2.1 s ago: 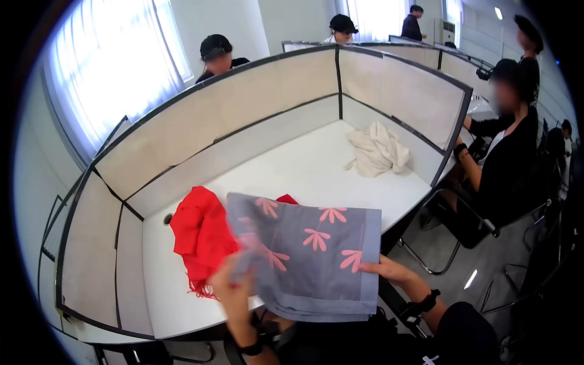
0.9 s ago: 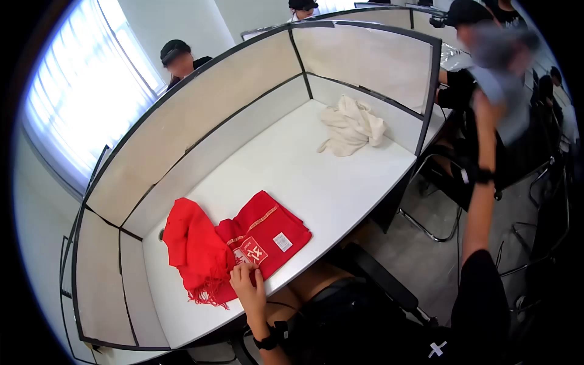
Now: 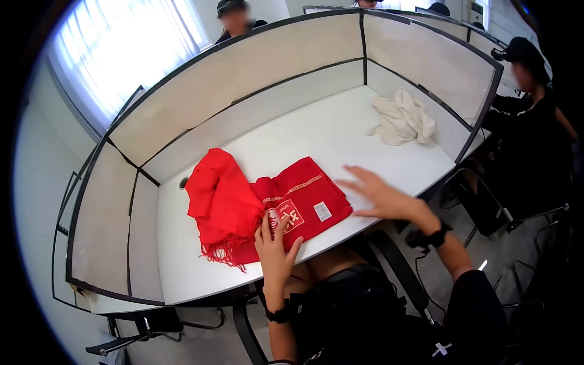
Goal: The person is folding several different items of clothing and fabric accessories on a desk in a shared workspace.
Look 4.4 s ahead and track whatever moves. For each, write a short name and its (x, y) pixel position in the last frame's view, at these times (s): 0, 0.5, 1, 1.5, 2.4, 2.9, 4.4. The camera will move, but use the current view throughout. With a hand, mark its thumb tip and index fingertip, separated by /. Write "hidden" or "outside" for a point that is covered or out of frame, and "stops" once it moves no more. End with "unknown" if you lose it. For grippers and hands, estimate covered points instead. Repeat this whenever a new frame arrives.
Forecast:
dark red scarf with printed emblem: (299, 201) (302, 212) (315, 220) (378, 208) (338, 233) (543, 179) hidden
left hand: (298, 235)/(286, 216) (275, 231)/(266, 217) (259, 237)/(257, 224) (260, 242)/(263, 235) (266, 244)/(269, 237) (264, 245)/(268, 240) (265, 246)/(268, 242)
right hand: (354, 210)/(339, 176) (336, 240)/(315, 224) (367, 245)/(344, 237) (419, 184)/(417, 179) (356, 224)/(359, 213) (535, 189)/(543, 186) (478, 111)/(487, 104)

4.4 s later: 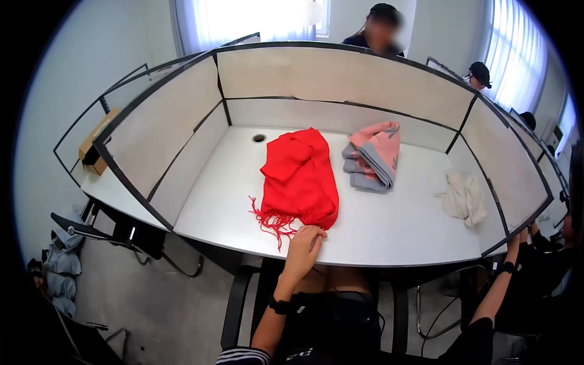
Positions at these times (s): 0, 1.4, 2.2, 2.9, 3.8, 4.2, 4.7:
pink scarf with grey flowers and border: (372, 156) (372, 156) (367, 222) (400, 238) (401, 243) (392, 258) (412, 275)
left hand: (320, 235)/(323, 233) (321, 236)/(323, 234) (321, 238)/(326, 235) (382, 232)/(377, 211) (363, 258)/(376, 250) (344, 302)/(353, 296) (328, 265)/(330, 259)
right hand: (517, 224)/(526, 222) (389, 159)/(401, 130) (405, 205)/(394, 210) (429, 265)/(433, 260) (426, 266)/(423, 272) (422, 280)/(416, 280) (446, 287)/(441, 279)

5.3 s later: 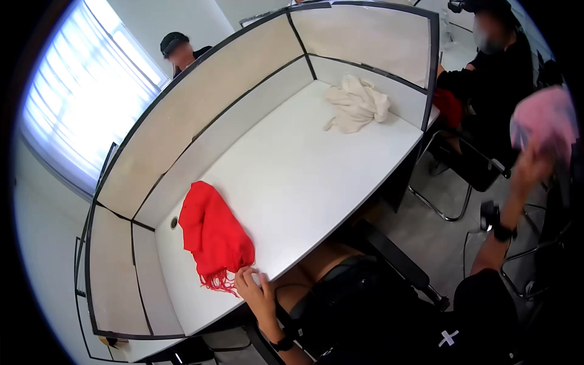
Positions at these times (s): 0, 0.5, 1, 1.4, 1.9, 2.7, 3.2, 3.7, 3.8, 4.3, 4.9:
pink scarf with grey flowers and border: (545, 123) (445, 76) (441, 97) (441, 97) hidden hidden hidden hidden hidden hidden hidden
cream cloth with black lettering and straps: (357, 104) (357, 104) (357, 104) (341, 108) (269, 206) (279, 176) (186, 196) (236, 123) (240, 126) (274, 155) (270, 157)
left hand: (261, 273)/(255, 270) (263, 273)/(255, 268) (262, 273)/(254, 268) (262, 273)/(253, 269) (242, 267)/(230, 260) (194, 227)/(192, 213) (60, 223)/(60, 206) (118, 109)/(116, 115) (149, 125)/(141, 124) (227, 178)/(224, 165) (205, 172)/(206, 174)
right hand: (535, 132)/(546, 122) (430, 89)/(429, 82) (422, 123)/(428, 118) (352, 119)/(346, 95) (260, 171)/(252, 175) outside/(317, 6) unknown

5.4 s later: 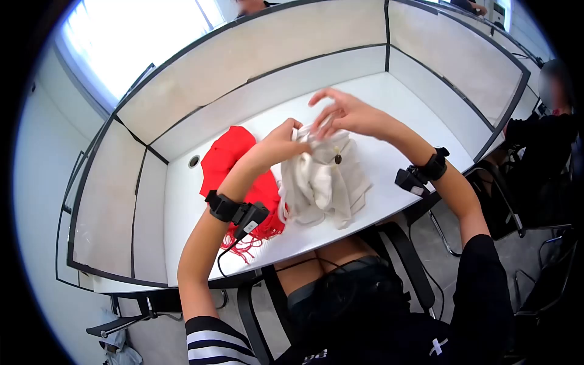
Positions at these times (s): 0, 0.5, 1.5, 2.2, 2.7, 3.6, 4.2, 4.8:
cream cloth with black lettering and straps: (321, 178) (311, 156) (355, 168) (323, 196) (318, 195) (326, 216) (333, 192) (529, 156)
left hand: (311, 148)/(305, 131) (267, 130)/(271, 109) (344, 185)/(335, 157) (324, 194)/(317, 187) (314, 216)/(303, 183) (327, 231)/(303, 187) (327, 201)/(309, 188) (321, 206)/(323, 206)
right hand: (332, 127)/(310, 102) (344, 123)/(339, 112) (379, 156)/(393, 143) (342, 220)/(310, 198) (326, 215)/(313, 181) (336, 225)/(323, 194) (336, 206)/(326, 185) (528, 146)/(538, 155)

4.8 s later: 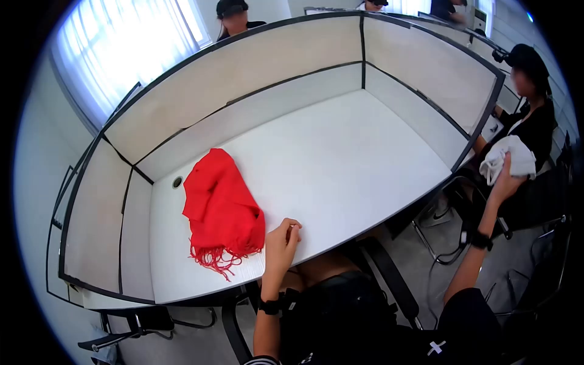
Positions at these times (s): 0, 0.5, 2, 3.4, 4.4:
bright red fringed scarf: (222, 207) (222, 207) (222, 207) (227, 208) (250, 221)
left hand: (296, 224)/(298, 225) (301, 224)/(300, 225) (301, 225)/(300, 225) (251, 243)/(239, 227) (238, 166)/(244, 151)
right hand: (506, 149)/(518, 156) (467, 131)/(465, 130) (465, 133)/(454, 137) (327, 200)/(325, 177) (289, 195)/(283, 190)

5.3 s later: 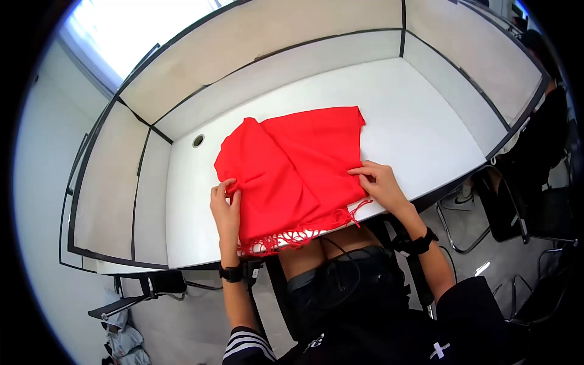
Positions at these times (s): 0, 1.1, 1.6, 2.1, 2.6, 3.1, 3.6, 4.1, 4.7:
bright red fringed scarf: (290, 173) (279, 183) (287, 184) (301, 174) (313, 171) (320, 169) (286, 181) (253, 198) (253, 194)
left hand: (234, 189)/(230, 178) (213, 203)/(211, 188) (190, 212)/(180, 199) (180, 167)/(175, 163) (255, 199)/(244, 172) (249, 220)/(239, 198) (223, 217)/(212, 203) (209, 223)/(203, 215) (221, 144)/(223, 134)
right hand: (367, 173)/(358, 167) (360, 141)/(356, 111) (348, 165)/(335, 146) (386, 151)/(373, 135) (387, 151)/(375, 134) (414, 140)/(428, 126) (253, 113)/(253, 116) (330, 178)/(334, 154) (285, 241)/(290, 235)

